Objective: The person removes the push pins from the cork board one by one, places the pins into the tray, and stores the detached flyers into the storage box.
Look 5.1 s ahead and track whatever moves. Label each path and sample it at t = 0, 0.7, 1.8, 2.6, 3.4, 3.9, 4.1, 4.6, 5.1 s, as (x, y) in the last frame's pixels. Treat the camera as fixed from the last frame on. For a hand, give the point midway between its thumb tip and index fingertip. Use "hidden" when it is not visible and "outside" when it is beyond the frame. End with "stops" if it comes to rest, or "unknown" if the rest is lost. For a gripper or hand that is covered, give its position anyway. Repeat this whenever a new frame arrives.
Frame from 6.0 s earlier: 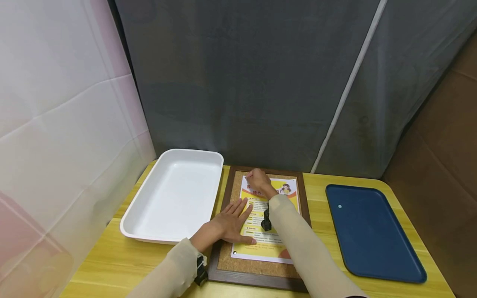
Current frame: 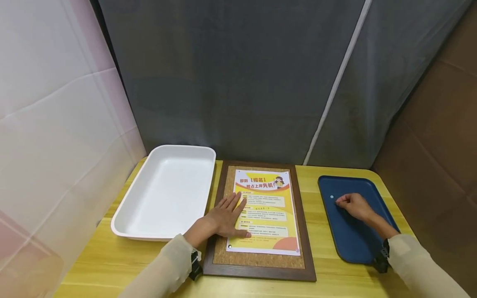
right hand: (326, 203) (322, 200) (296, 223) (288, 244) (286, 248) stops

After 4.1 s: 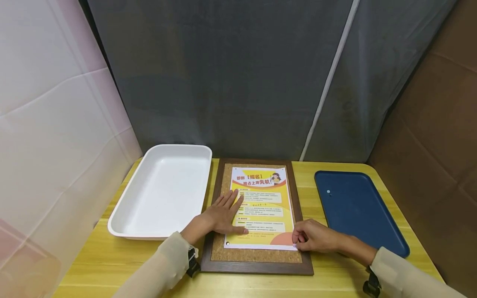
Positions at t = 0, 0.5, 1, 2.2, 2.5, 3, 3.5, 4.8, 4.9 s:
white push pin: (294, 245) (295, 245) (295, 245) (294, 245) (294, 245) (294, 237) (298, 225) (318, 205) (319, 204)
right hand: (284, 244) (284, 245) (284, 244) (284, 244) (284, 245) (284, 237) (289, 224) (308, 205) (310, 204)

